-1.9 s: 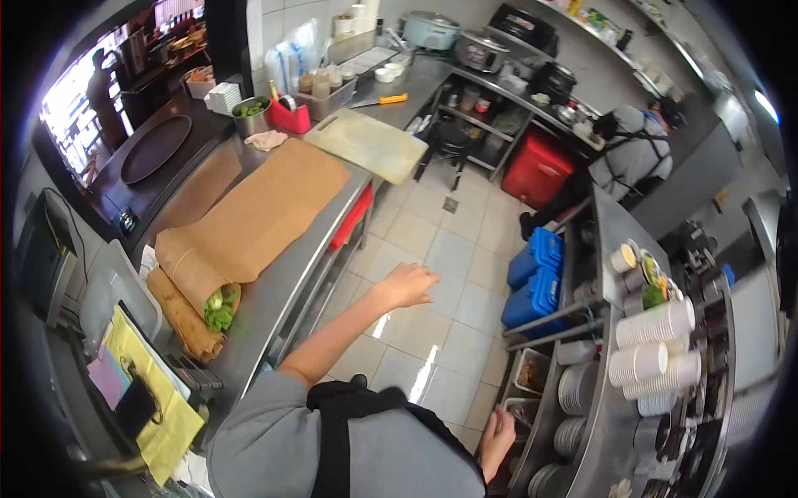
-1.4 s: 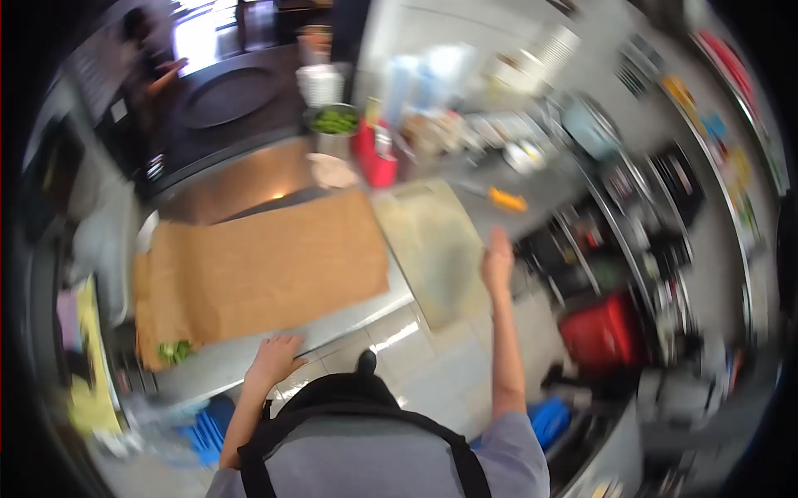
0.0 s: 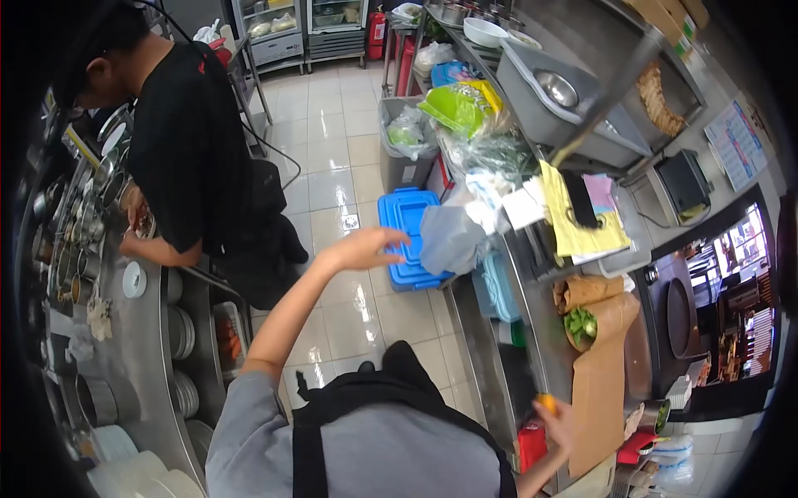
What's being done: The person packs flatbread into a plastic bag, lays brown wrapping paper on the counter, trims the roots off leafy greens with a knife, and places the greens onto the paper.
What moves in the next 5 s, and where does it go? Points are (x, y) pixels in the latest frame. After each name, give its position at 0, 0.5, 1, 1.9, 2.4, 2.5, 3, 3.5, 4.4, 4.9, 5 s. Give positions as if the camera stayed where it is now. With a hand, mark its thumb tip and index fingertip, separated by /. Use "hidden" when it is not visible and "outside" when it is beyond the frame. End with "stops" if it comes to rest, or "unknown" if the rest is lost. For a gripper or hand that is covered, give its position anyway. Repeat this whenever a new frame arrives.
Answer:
knife with orange handle: (540, 391) (414, 162) (402, 91) (384, 26) (396, 9) (397, 7) (404, 6) outside outside (419, 1) (414, 1)
left hand: (399, 262)/(407, 240) (342, 128)/(327, 121) (299, 170)/(291, 176) (355, 27)/(357, 25) (390, 4)/(393, 3) (401, 0)/outside (425, 6)/(428, 7) (422, 8)/(429, 9) (417, 15)/(426, 10) stops
right hand: (537, 406)/(538, 410) (419, 190)/(420, 200) (405, 107)/(406, 115) (384, 36)/(382, 41) (393, 18)/(396, 21) (395, 17)/(400, 18) (401, 15)/(406, 15) (404, 2)/(410, 2) (406, 4)/(410, 5) (413, 12)/(415, 12) (409, 12)/(411, 12)

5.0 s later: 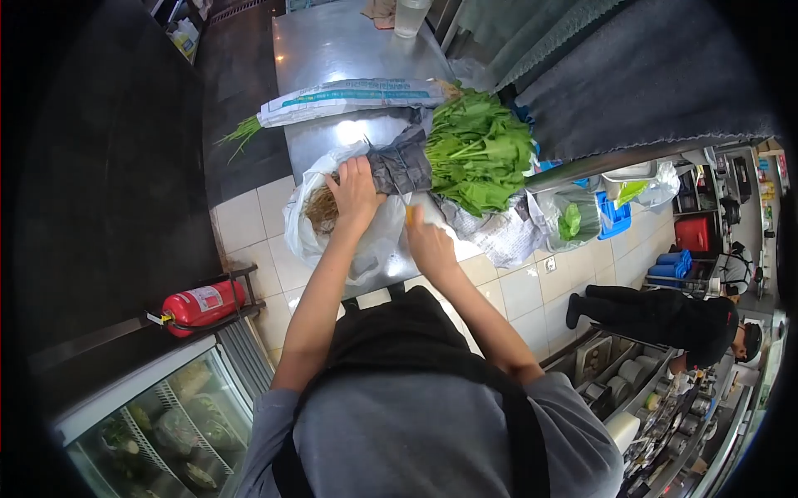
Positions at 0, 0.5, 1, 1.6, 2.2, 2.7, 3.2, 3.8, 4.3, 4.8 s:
knife with orange handle: (404, 199) (408, 204) (402, 187) (410, 193) (400, 196) (380, 193) stops
root ends of the greens: (329, 205) (340, 211) (340, 218) (352, 229) (347, 247) (354, 264) (370, 261) (471, 281) (627, 257) hidden
white plastic bag: (322, 234) (322, 234) (322, 234) (339, 263) (327, 274) (322, 281) (325, 264) (362, 256) (552, 246) (555, 214)
left hand: (380, 197)/(364, 161) (379, 202)/(361, 158) (367, 220)/(356, 184) (368, 233)/(355, 188) (360, 261)/(350, 223) (355, 285)/(365, 243) (361, 284)/(379, 238) (474, 297)/(500, 251) (627, 276)/(645, 258) (609, 263)/(621, 249)
right hand: (406, 221)/(417, 212) (415, 225)/(427, 213) (419, 213)/(427, 203) (428, 217)/(438, 204) (418, 215)/(421, 208) (415, 210)/(407, 193) (439, 239)/(433, 234) (538, 302)/(501, 280) (651, 294)/(640, 275) (613, 278)/(604, 275)

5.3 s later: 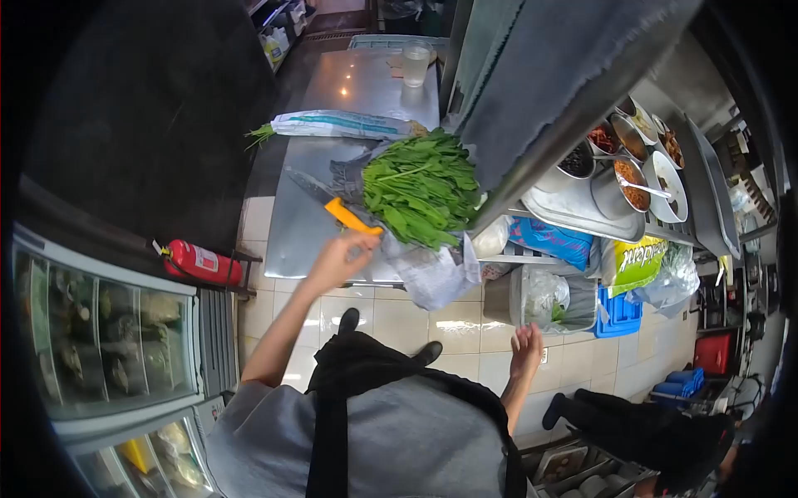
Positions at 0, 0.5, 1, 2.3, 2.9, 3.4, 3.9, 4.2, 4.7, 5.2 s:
dark gray wrapper: (348, 181) (348, 181) (350, 178) (341, 166) (334, 161) (329, 160) (346, 154) (340, 150) (297, 147) (297, 147)
left hand: (369, 257)/(376, 239) (352, 163)/(359, 150) (347, 171)/(350, 165) (338, 129)/(345, 124) (333, 159)/(337, 156) (323, 156)/(318, 148) (357, 153)/(354, 158) (359, 148)/(353, 156) (325, 139)/(321, 148) (254, 105)/(298, 110)
right hand: (535, 333)/(529, 326) (346, 210)/(348, 203) (342, 226)/(348, 214) (318, 196)/(323, 191) (337, 193)/(338, 195) (320, 204)/(324, 203) (332, 185)/(336, 189) (329, 186)/(329, 189) (299, 173)/(303, 176) (264, 177)/(268, 176)

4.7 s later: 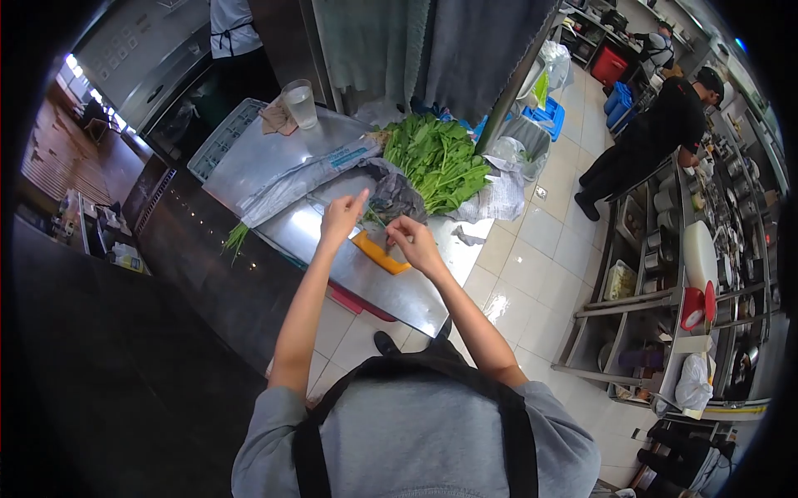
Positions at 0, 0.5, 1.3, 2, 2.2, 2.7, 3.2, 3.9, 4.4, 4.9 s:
bunch of leafy greens: (433, 162) (433, 162) (433, 162) (433, 162) (433, 162) (430, 172) (439, 165) (469, 182) (549, 192) (631, 154)
dark gray wrapper: (395, 195) (395, 195) (389, 226) (412, 240) (415, 241) (415, 241) (415, 241) (430, 259) (522, 230) (593, 206)
white printed wrapping sheet: (499, 197) (499, 197) (499, 197) (499, 197) (499, 197) (499, 197) hidden hidden (484, 164) (578, 121)
left hand: (365, 192)/(358, 209) (304, 215)/(349, 178) (379, 207)/(389, 191) (354, 216)/(358, 208) (359, 227)/(371, 217) (408, 165)/(391, 170) (439, 161)/(418, 167) (479, 189)/(457, 176) (570, 222)/(520, 188) (641, 172)/(607, 135)
right hand: (390, 230)/(391, 230) (375, 266)/(376, 260) (403, 231)/(403, 215) (443, 248)/(437, 241) (452, 235)/(454, 220) (462, 193)/(471, 192) (461, 166)/(448, 172) (495, 180)/(460, 182) (563, 209)/(539, 200) (639, 170)/(622, 158)

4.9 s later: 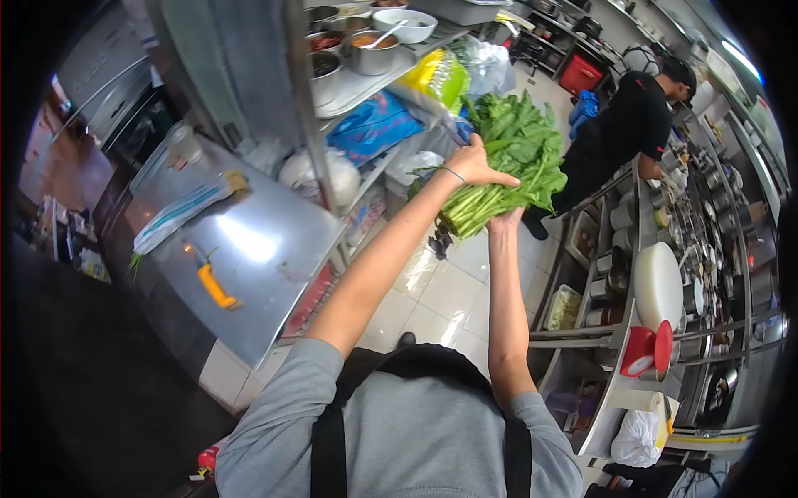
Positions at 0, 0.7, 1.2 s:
bunch of leafy greens: (506, 162) (484, 87) (453, 80)
dark gray wrapper: (440, 239) (452, 141) (480, 145)
white printed wrapping sheet: (454, 127) (460, 102) (462, 92)
left hand: (512, 187)/(468, 139) (481, 95)/(476, 101) (444, 108)/(450, 112)
right hand: (528, 184)/(501, 169) (487, 87)/(491, 95) (459, 89)/(461, 89)

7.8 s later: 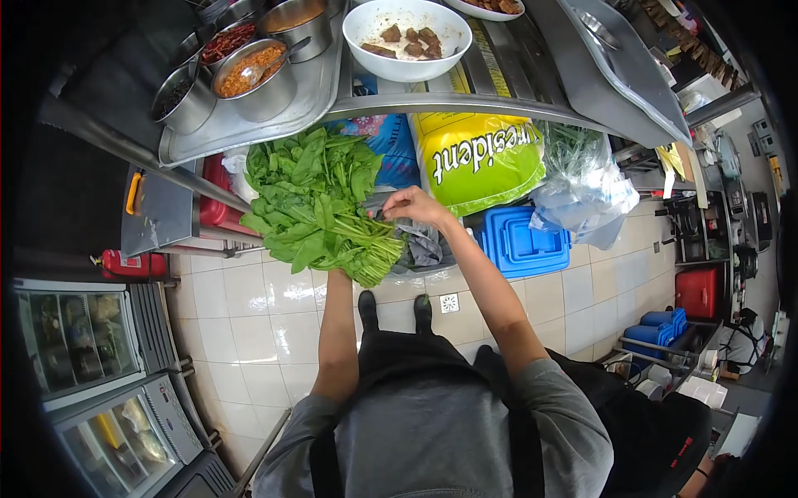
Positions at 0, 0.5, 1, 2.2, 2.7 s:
bunch of leafy greens: hidden (317, 208) (315, 209) (375, 218) (563, 250)
dark gray wrapper: (401, 224) (389, 212) (398, 213) (428, 253) (428, 253)
right hand: (388, 217)/(384, 213) (382, 218)/(382, 212) (410, 208)/(410, 207) (448, 223)/(432, 219) (610, 287)/(598, 274)

